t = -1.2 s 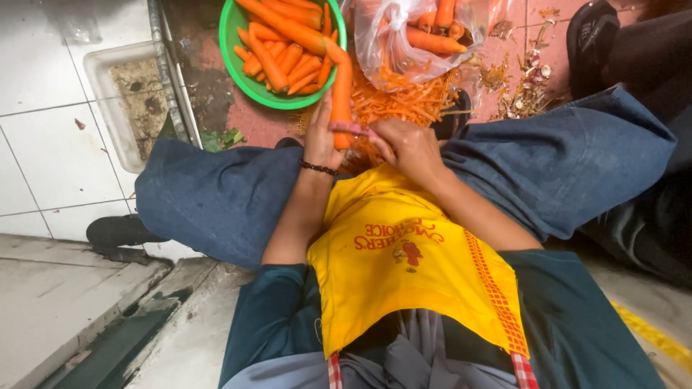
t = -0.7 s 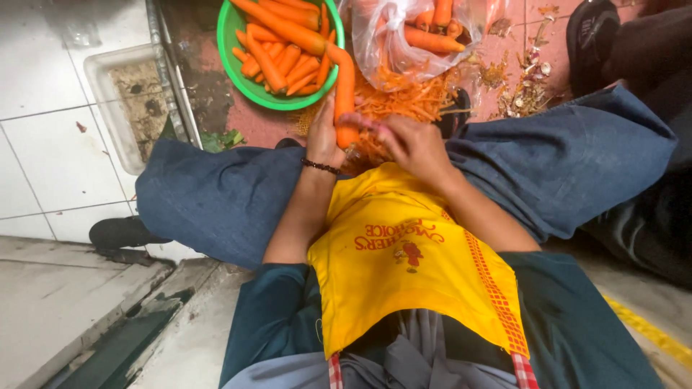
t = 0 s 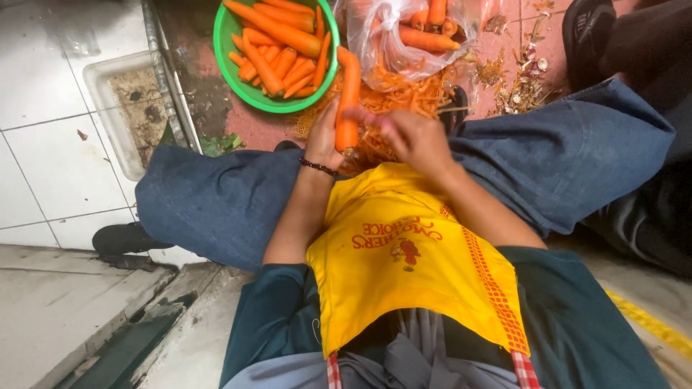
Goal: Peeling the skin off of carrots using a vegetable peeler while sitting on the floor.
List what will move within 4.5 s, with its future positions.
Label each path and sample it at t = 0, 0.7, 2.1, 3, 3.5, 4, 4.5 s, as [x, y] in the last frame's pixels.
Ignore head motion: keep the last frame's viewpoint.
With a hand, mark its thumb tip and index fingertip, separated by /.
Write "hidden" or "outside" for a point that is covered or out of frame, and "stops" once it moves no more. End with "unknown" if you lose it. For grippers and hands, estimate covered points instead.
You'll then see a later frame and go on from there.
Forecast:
bent orange carrot: [349, 99] [357, 108] [360, 121] [379, 135] [364, 110] [359, 116] [354, 125]
pink vegetable peeler: [368, 117] [377, 104] [395, 82] [413, 78] [408, 76] [402, 86] [384, 93]
left hand: [338, 101]/[354, 93] [360, 111]/[365, 107] [355, 111]/[366, 110] [376, 128]/[391, 132] [369, 122]/[355, 108] [373, 129]/[359, 123] [366, 122]/[364, 132]
right hand: [390, 118]/[393, 113] [391, 107]/[395, 100] [402, 95]/[407, 94] [390, 102]/[389, 89] [408, 88]/[411, 79] [402, 97]/[404, 90] [388, 105]/[393, 99]

